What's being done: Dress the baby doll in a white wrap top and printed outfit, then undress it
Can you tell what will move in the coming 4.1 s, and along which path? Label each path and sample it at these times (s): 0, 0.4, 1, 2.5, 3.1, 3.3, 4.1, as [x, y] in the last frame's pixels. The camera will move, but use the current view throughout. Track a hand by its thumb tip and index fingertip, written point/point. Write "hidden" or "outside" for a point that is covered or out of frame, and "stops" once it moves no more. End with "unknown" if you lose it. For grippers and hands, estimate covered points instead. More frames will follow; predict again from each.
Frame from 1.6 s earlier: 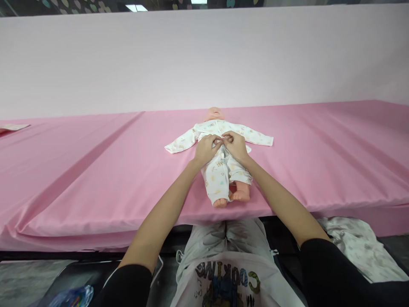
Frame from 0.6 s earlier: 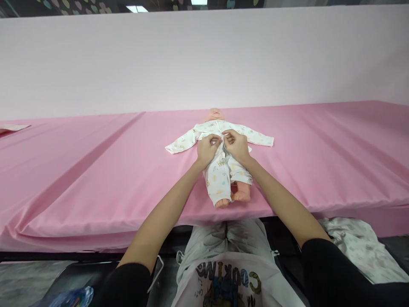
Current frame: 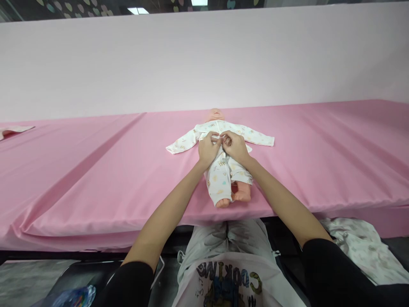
left hand: [221, 139]/[220, 136] [219, 140]/[220, 136] [222, 144]/[224, 139] [219, 143]/[222, 143] [218, 143]/[221, 143] [218, 143]/[221, 143] [215, 141]/[208, 150]
right hand: [224, 142]/[219, 138] [225, 143]/[225, 138] [226, 141]/[227, 139] [224, 143]/[221, 142] [224, 143]/[221, 141] [224, 143]/[220, 142] [230, 142]/[231, 147]

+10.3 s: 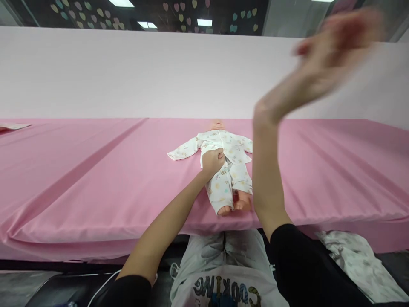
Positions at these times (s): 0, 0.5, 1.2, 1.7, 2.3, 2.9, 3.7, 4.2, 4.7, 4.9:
left hand: [219, 156]/[216, 158] [215, 152]/[214, 154] [221, 129]/[220, 130] [219, 130]/[219, 131] [219, 130]/[219, 132] [221, 138]/[220, 139] [221, 140]/[221, 141] [225, 142]/[225, 143] [223, 149]/[223, 150] [223, 150]/[224, 151]
right hand: [292, 54]/[273, 40] [214, 130]/[212, 132] [223, 131]/[219, 128] [225, 132]/[220, 130] [224, 132]/[219, 129] [225, 140]/[221, 138] [227, 141]/[223, 140] [229, 144]/[224, 140] [228, 148]/[221, 147] [229, 150]/[223, 145]

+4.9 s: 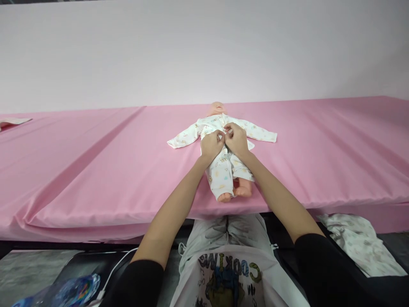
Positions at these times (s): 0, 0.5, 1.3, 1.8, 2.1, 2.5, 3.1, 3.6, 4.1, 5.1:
left hand: [224, 136]/[224, 137] [222, 134]/[222, 136] [220, 139]/[224, 135] [223, 136]/[225, 135] [223, 136]/[225, 134] [223, 136]/[226, 135] [224, 136]/[226, 134] [223, 136]/[223, 137] [224, 137]/[224, 131] [173, 135]/[163, 126]
right hand: [230, 135]/[223, 130] [227, 139]/[221, 130] [230, 137]/[226, 126] [230, 135]/[228, 123] [230, 135]/[228, 123] [228, 136]/[227, 123] [229, 135]/[226, 125] [230, 135]/[226, 126] [228, 134]/[224, 132] [270, 130]/[267, 124]

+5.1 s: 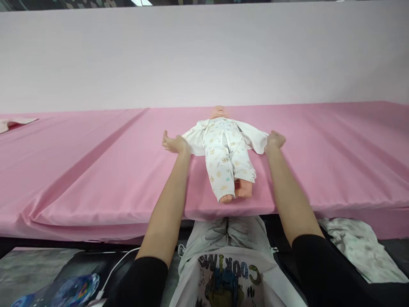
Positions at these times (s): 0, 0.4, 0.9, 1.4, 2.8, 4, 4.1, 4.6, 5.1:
white printed baby pants: [228, 158] [228, 158] [228, 158] [227, 157] [229, 166] [232, 168] [232, 168] [234, 171] [232, 172]
left hand: [176, 136]/[166, 128] [224, 138]/[222, 130] [221, 136]/[213, 127] [221, 137]/[209, 127] [212, 151]/[214, 148] [226, 163]/[221, 155] [230, 171]/[222, 154] [235, 172]/[231, 157] [233, 185]/[223, 158]
right hand: [271, 133]/[268, 127] [228, 135]/[227, 129] [229, 133]/[229, 127] [228, 125]/[231, 121] [234, 157]/[232, 152] [241, 156]/[240, 149] [241, 156]/[240, 149] [240, 162]/[238, 150] [239, 173]/[238, 155]

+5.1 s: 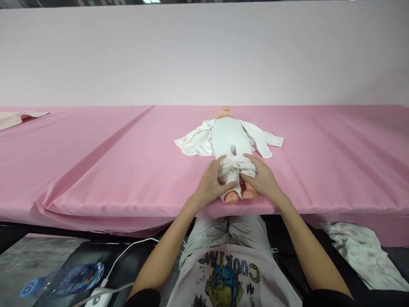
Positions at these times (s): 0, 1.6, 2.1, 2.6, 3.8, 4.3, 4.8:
white printed baby pants: [235, 171] [239, 217] [244, 230] [254, 256] hidden [323, 276] [275, 283]
left hand: [236, 184]/[227, 157] [230, 209]/[224, 184] unknown
right hand: [242, 173]/[242, 154] [250, 225]/[242, 198] unknown

